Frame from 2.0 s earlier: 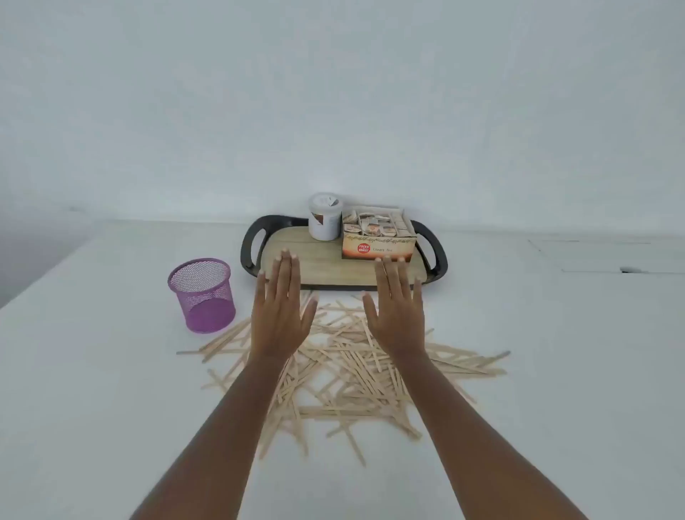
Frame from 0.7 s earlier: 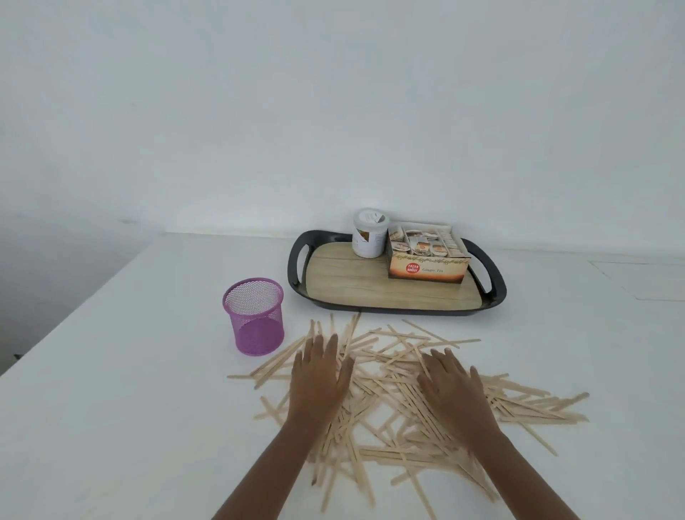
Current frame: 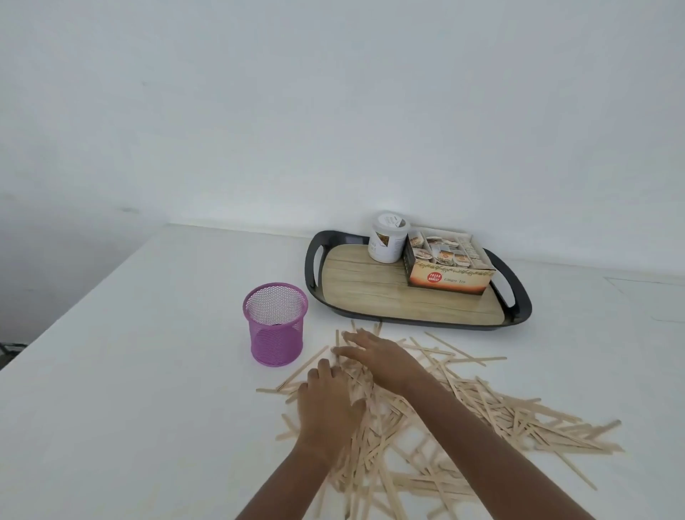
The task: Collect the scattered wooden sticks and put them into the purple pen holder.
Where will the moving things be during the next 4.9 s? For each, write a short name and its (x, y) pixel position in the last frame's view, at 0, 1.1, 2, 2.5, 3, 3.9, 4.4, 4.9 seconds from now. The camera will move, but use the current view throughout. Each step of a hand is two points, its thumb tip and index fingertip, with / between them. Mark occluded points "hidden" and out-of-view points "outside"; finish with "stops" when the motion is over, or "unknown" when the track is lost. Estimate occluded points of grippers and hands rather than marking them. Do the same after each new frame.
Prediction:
bunch of wooden sticks: hidden (344, 381) (340, 320) (292, 249) (273, 282) (275, 317) stops
bunch of wooden sticks: hidden (393, 375) (432, 306) (376, 242) (298, 275) (284, 319) stops
bunch of wooden sticks: hidden hidden (345, 389) (345, 389) (345, 389) (328, 386) (342, 383) (347, 379)
left hand: (362, 391)/(337, 365) (331, 380)/(341, 375) (339, 317)/(348, 316) (293, 240)/(296, 228) (271, 280)/(276, 273) (332, 386)/(318, 345) (318, 374)/(326, 371) (316, 381)/(330, 370)
right hand: (376, 357)/(332, 341) (407, 364)/(383, 358) (425, 304)/(414, 302) (359, 256)/(352, 250) (293, 281)/(287, 277) (347, 364)/(335, 347) (364, 434)/(344, 395) (374, 427)/(352, 416)

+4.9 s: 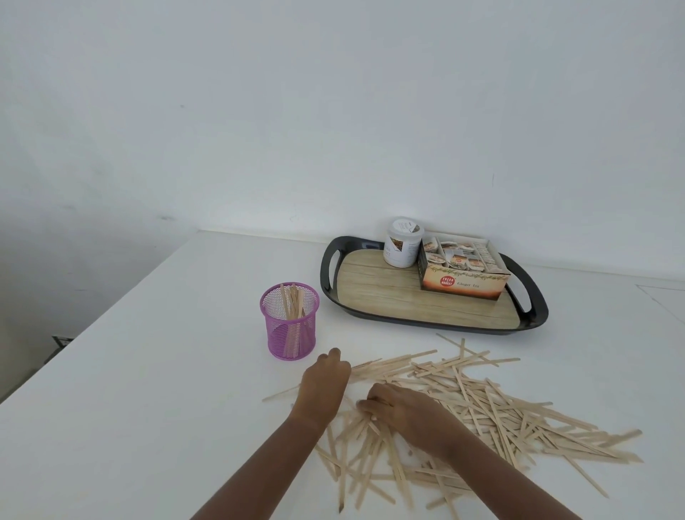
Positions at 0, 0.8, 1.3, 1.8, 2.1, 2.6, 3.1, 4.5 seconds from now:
bunch of wooden sticks: (352, 372) (344, 299) (302, 218) (280, 244) (274, 269) hidden hidden hidden
bunch of wooden sticks: (372, 416) (382, 343) (364, 272) (322, 240) (320, 274) hidden hidden hidden
left hand: (326, 375)/(341, 366) (336, 307)/(344, 300) (304, 231)/(312, 224) (277, 261)/(287, 249) (275, 285)/(283, 275) (283, 290)/(280, 257) (368, 366)/(364, 333) (398, 381)/(391, 373)
right hand: (378, 420)/(359, 408) (386, 341)/(377, 345) (360, 266)/(353, 263) (321, 237)/(314, 232) (317, 272)/(310, 270) (335, 291)/(340, 275) (411, 356)/(402, 343) (429, 377)/(416, 368)

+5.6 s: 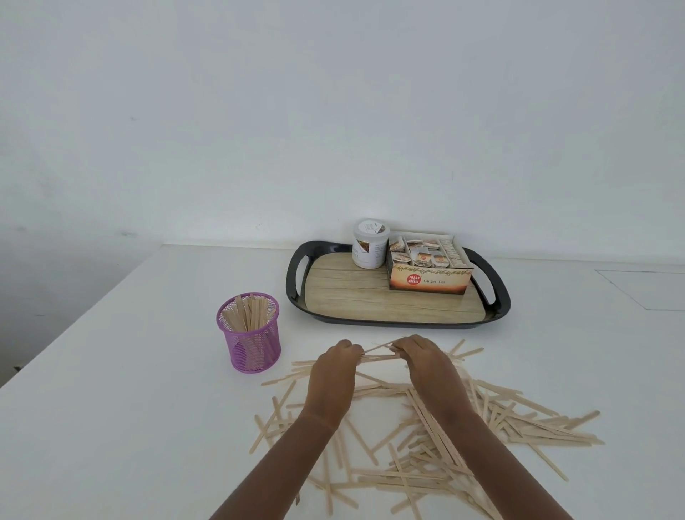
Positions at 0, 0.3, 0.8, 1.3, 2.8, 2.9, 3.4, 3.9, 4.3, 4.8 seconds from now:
bunch of wooden sticks: (359, 357) (349, 334) (322, 306) (242, 263) (228, 284) (232, 289) hidden hidden hidden hidden
bunch of wooden sticks: (396, 350) (399, 323) (407, 306) (329, 280) (260, 284) (262, 293) hidden hidden hidden hidden
left hand: (346, 351)/(360, 350) (342, 329)/(355, 325) (317, 308)/(328, 306) (240, 257)/(249, 247) (227, 293)/(237, 284) (226, 295)/(234, 282) (257, 313)/(263, 284) (346, 412)/(320, 360) (336, 413)/(333, 373) (315, 387)/(324, 382)
right hand: (399, 345)/(391, 342) (409, 319)/(400, 313) (413, 289)/(406, 280) (338, 258)/(330, 250) (261, 267)/(254, 262) (262, 274)/(258, 268) (324, 301)/(318, 290) (351, 371)/(348, 353) (380, 404)/(377, 375) (383, 383)/(369, 373)

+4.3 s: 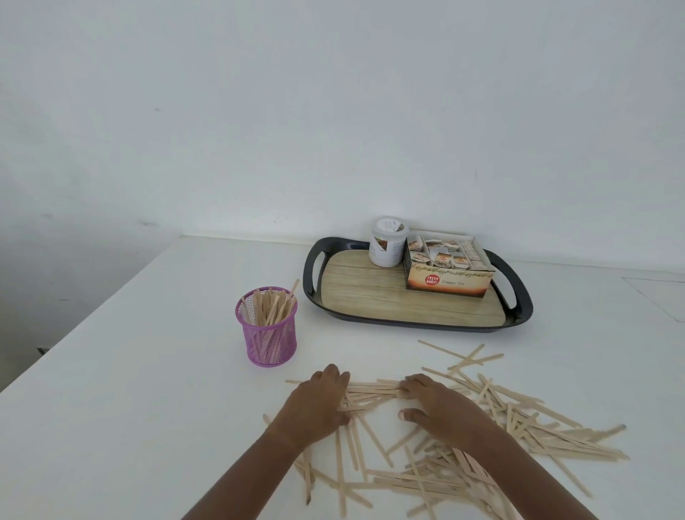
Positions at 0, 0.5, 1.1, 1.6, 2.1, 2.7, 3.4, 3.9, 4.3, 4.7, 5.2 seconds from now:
bunch of wooden sticks: (348, 392) (347, 390) (349, 384) (337, 355) (306, 291) (264, 245) (273, 307) hidden hidden hidden hidden
bunch of wooden sticks: (394, 389) (385, 387) (387, 381) (401, 356) (385, 310) (289, 253) (286, 302) hidden hidden hidden hidden
bunch of wooden sticks: hidden hidden hidden hidden (302, 451) (302, 451) (302, 451) (302, 451) (302, 451) (306, 457) (328, 418)
bunch of wooden sticks: hidden hidden hidden hidden (370, 431) (370, 431) (370, 431) (370, 431) (370, 431) (374, 454) (373, 416)
left hand: (352, 412)/(348, 371) (331, 384)/(339, 379) (323, 410)/(335, 394) (311, 421)/(330, 387) (296, 301)/(312, 302) (261, 263)/(274, 251) (255, 293)/(257, 269) (313, 392)/(315, 357) (320, 415)/(306, 379) (311, 487)/(325, 394) (325, 412)/(328, 394)
right hand: (397, 405)/(393, 376) (400, 384)/(385, 373) (419, 422)/(401, 407) (416, 368)/(396, 352) (384, 315)/(372, 317) (288, 252)/(279, 246) (292, 284)/(295, 265) (356, 351)/(351, 344) (353, 412)/(366, 382) (364, 500)/(365, 403) (376, 413)/(368, 401)

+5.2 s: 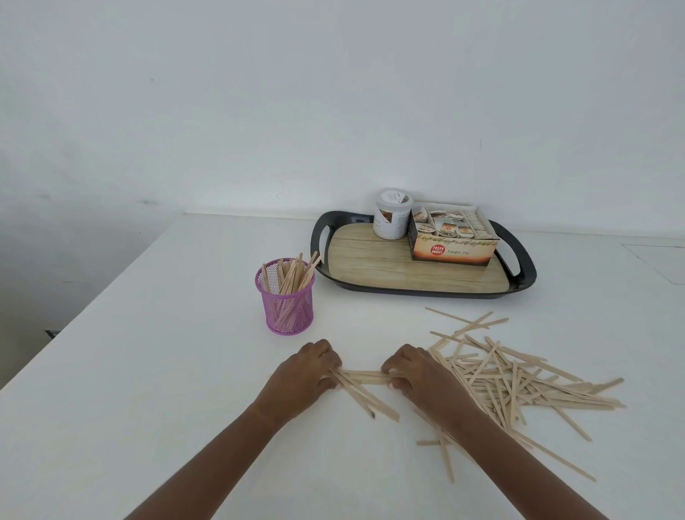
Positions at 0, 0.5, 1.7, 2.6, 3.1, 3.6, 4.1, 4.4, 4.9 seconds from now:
bunch of wooden sticks: (342, 381) (337, 369) (322, 361) (274, 232) (282, 279) hidden hidden hidden hidden
bunch of wooden sticks: (385, 377) (381, 377) (387, 364) (320, 217) (292, 281) hidden hidden hidden hidden
left hand: (340, 375)/(342, 358) (334, 362)/(336, 352) (313, 355)/(330, 346) (268, 222)/(273, 209) (261, 258)/(266, 239) (323, 325)/(342, 296) (392, 348)/(372, 324) (454, 348)/(405, 330) (452, 362)/(429, 328)
right hand: (389, 374)/(380, 364) (367, 391)/(374, 361) (403, 392)/(393, 378) (313, 230)/(308, 220) (289, 265)/(297, 242) (363, 291)/(350, 288) (457, 324)/(449, 310) (474, 329)/(469, 313) (466, 365)/(479, 342)

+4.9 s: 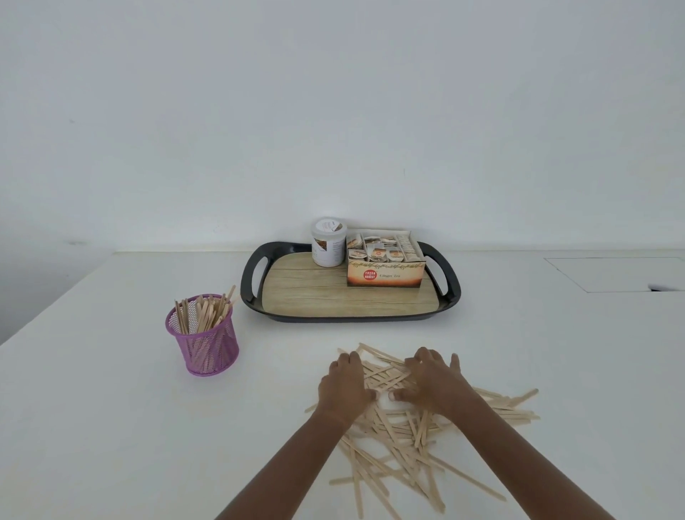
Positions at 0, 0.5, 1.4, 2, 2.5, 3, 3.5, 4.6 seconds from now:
bunch of wooden sticks: (366, 377) (339, 375) (321, 374) (301, 375) (281, 331) (269, 319) (273, 314) (178, 262)
bunch of wooden sticks: (401, 374) (377, 370) (366, 369) (348, 347) (344, 325) (336, 321) (314, 301) (232, 230)
left hand: (376, 388)/(355, 355) (343, 375)/(328, 362) (308, 379)/(313, 367) (289, 379)/(304, 366) (274, 331)/(278, 336) (262, 311)/(271, 305) (264, 314)/(274, 309) (169, 261)/(183, 255)
right hand: (391, 391)/(406, 365) (380, 378)/(384, 363) (386, 363)/(371, 364) (363, 344)/(346, 335) (356, 327)/(341, 312) (351, 325)/(336, 311) (323, 304)/(310, 287) (239, 246)/(226, 229)

